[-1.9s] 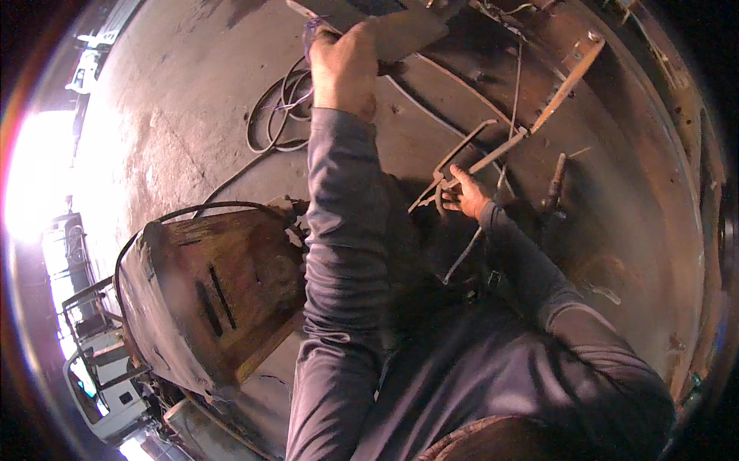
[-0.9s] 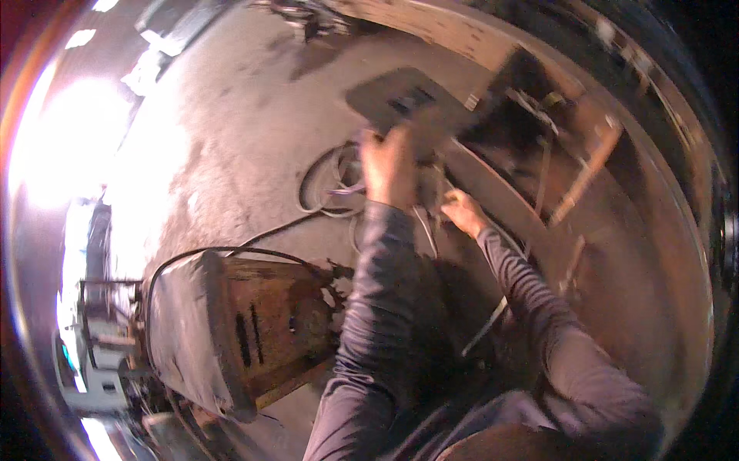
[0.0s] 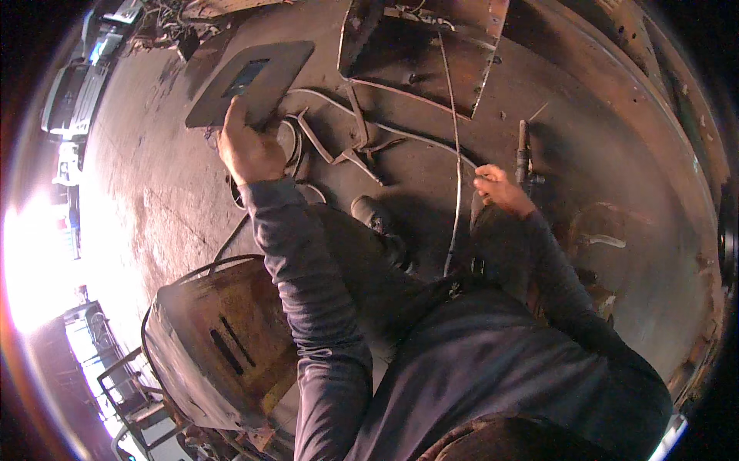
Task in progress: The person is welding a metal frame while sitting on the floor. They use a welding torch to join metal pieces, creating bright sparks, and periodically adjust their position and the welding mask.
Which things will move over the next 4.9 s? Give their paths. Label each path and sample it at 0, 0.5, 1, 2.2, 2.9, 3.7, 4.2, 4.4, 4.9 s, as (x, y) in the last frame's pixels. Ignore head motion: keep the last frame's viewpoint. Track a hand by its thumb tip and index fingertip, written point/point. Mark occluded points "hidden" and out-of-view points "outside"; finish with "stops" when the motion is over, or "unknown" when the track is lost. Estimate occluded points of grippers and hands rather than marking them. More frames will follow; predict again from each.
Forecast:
handheld welding shield: (251, 83) (255, 80) (259, 73) (267, 81) (266, 74) (264, 76) (262, 72) (248, 81) (234, 100)
ball-peen hammer with metal handle: hidden hidden hidden hidden (564, 161) (442, 115) (412, 95) (402, 152) (399, 186)
left hand: (240, 105)/(239, 95) (245, 91)/(246, 82) (264, 102)/(251, 85) (249, 95)/(252, 87) (253, 89)/(255, 83) (256, 83)/(255, 75) (250, 87)/(249, 76) (239, 96)/(248, 83) (228, 129)/(234, 115)
right hand: (479, 177)/(478, 172) (438, 152)/(438, 140) (527, 157)/(527, 155) (524, 213)/(524, 215) (548, 174)/(549, 170) (431, 121)/(444, 113) (403, 111)/(409, 104) (400, 163)/(412, 147) (399, 144)/(399, 147)

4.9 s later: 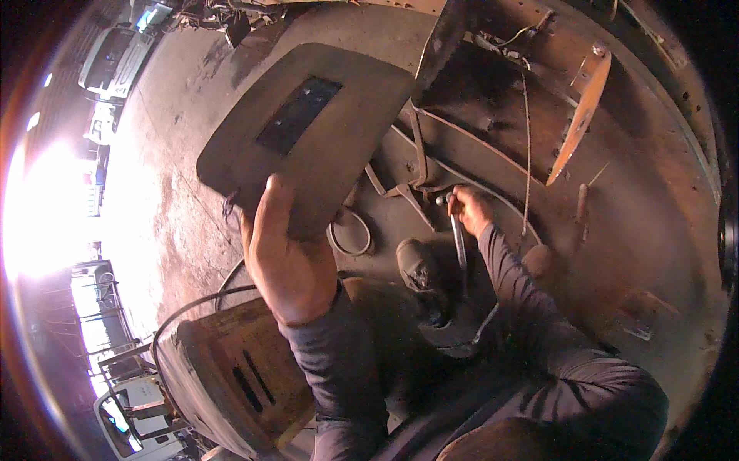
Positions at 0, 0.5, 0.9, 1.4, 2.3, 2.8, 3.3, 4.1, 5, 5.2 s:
handheld welding shield: (303, 129) (309, 133) (338, 103) (343, 104) (335, 128) (335, 125) (338, 116) (343, 114) (354, 110) (337, 116)
ball-peen hammer with metal handle: (456, 228) (463, 228) (463, 228) (463, 228) (463, 228) (462, 221) (474, 183) (461, 221) (617, 28) outside
left hand: (292, 175)/(300, 149) (313, 199)/(274, 174) (309, 145)/(292, 133) (291, 138)/(288, 131) (287, 176)/(293, 154) (297, 175)/(289, 150) (288, 172)/(300, 160) (307, 160)/(306, 139) (343, 127)/(350, 105) (338, 130)/(347, 109)
right hand: (467, 184)/(466, 187) (463, 111)/(449, 104) (458, 113)/(446, 108) (453, 115)/(443, 113) (536, 245)/(531, 240) (459, 244)/(471, 229) (465, 180)/(464, 182) (455, 227)/(460, 230) (636, 36)/(608, 16) (602, 3)/outside

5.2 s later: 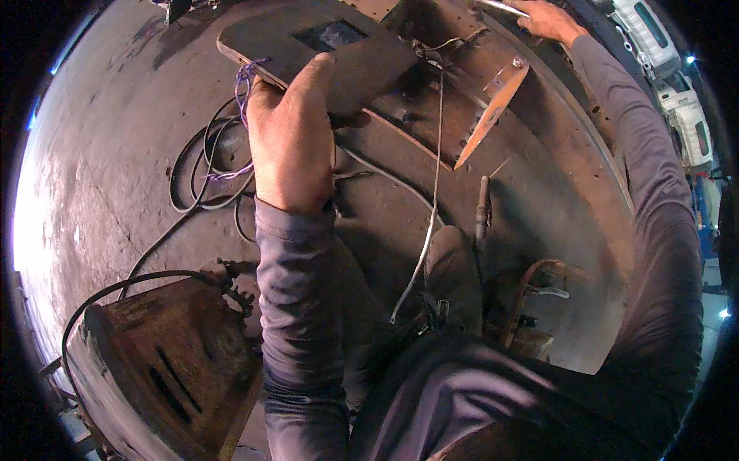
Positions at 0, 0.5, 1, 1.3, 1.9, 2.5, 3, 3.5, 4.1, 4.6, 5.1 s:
handheld welding shield: (321, 50) (328, 50) (349, 45) (356, 50) (367, 50) (320, 55) (336, 60) (352, 58) (344, 56) (325, 59) (250, 147)
ball-peen hammer with metal handle: (513, 10) (494, 14) (531, 43) (525, 47) (531, 56) (548, 203) (508, 244) (529, 227) (505, 249) stops
left hand: (325, 57)/(326, 50) (339, 55)/(341, 51) (349, 55)/(346, 47) (357, 56)/(353, 47) (362, 55)/(355, 46) (297, 61)/(293, 50) (318, 65)/(307, 52) (339, 61)/(333, 51) (330, 60)/(325, 52) (314, 61)/(307, 53) (228, 198)/(222, 176)
right hand: (529, 25)/(513, 6) (518, 22)/(498, 8) (545, 44)/(526, 31) (544, 54)/(529, 42) (550, 59)/(534, 46) (546, 211)/(541, 210) (510, 242)/(508, 248) (539, 223)/(538, 226) (499, 251)/(498, 251) (496, 251)/(497, 247) (447, 260)/(466, 240)

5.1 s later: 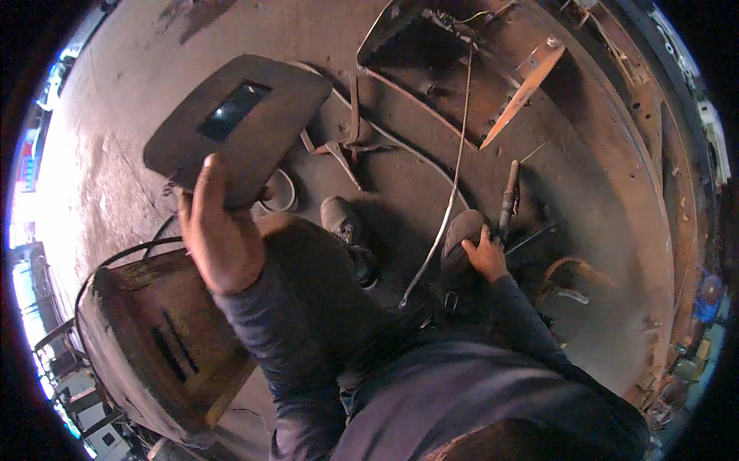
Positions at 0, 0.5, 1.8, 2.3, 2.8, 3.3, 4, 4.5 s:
handheld welding shield: (238, 122) (214, 163) (214, 167) (251, 132) (267, 123) (270, 120) (271, 116) (277, 116)
left hand: (215, 173)/(212, 151) (239, 252)/(248, 240) (256, 264)/(263, 253) (197, 192)/(206, 179) (233, 139)/(244, 128) (238, 136)/(247, 120) (239, 132)/(249, 124) (245, 133)/(253, 123)
right hand: (465, 244)/(487, 225) (463, 243)/(489, 224) (462, 245)/(485, 223) (459, 237)/(483, 219) (458, 232)/(482, 217) stops

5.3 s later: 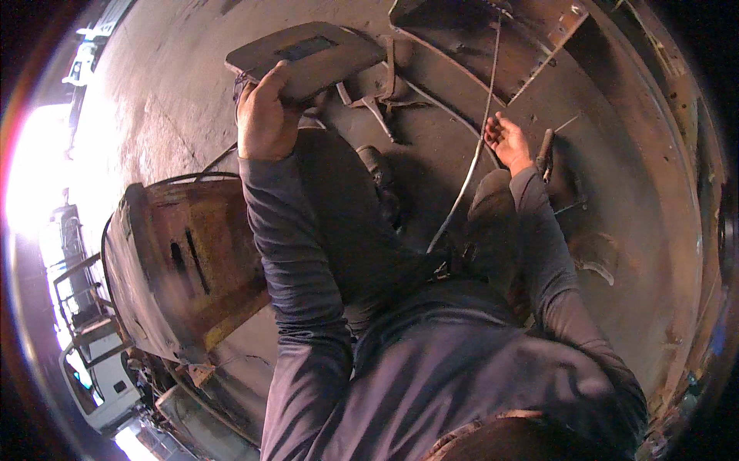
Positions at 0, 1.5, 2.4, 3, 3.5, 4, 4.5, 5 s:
handheld welding shield: (307, 59) (302, 55) (389, 56) (392, 77) (413, 82) (477, 124) (478, 123) (410, 82)
welding electrode holder with rod: (545, 156) (549, 156) (547, 184) (512, 183) (512, 179) (532, 213) (531, 210) (508, 178)
left hand: (278, 61)/(291, 53) (282, 60)/(287, 52) (377, 105)/(371, 84) (387, 109)/(382, 92) (403, 114)/(398, 95) (443, 157)/(450, 143) (449, 157)/(452, 146) (394, 105)/(396, 98)
right hand: (503, 116)/(496, 117) (534, 160)/(536, 164) (542, 221)/(550, 208) (516, 208)/(532, 193) (518, 199)/(533, 184) (522, 205)/(532, 213) (522, 201)/(530, 200) (516, 199)/(527, 183)

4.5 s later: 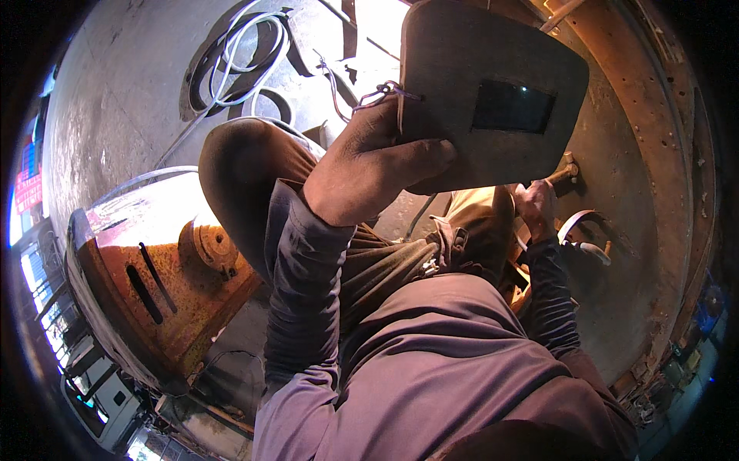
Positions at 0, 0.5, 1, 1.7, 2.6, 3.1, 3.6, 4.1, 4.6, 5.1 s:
handheld welding shield: (491, 99) (393, 39) (411, 48) (496, 101) (444, 54) (407, 49) (503, 105) (500, 100) (470, 69) (403, 47)
welding electrode holder with rod: (522, 188) (496, 152) (498, 149) (523, 188) (499, 152) (500, 148) (526, 194) (524, 190) (506, 165) (501, 148)
left hand: (451, 147)/(451, 128) (370, 71)/(371, 61) (392, 87)/(383, 62) (461, 155)/(464, 134) (414, 107)/(413, 77) (389, 82)/(379, 56) (471, 159)/(475, 139) (468, 157)/(468, 129) (436, 120)/(437, 103) (376, 78)/(366, 51)
right hand: (514, 180)/(522, 177) (508, 177)/(520, 159) (508, 175)/(523, 158) (514, 183)/(524, 181) (508, 177)/(519, 158) (511, 175)/(524, 156) (518, 188)/(528, 188) (517, 189)/(527, 189) (509, 177)/(520, 160) (512, 174)/(524, 155)

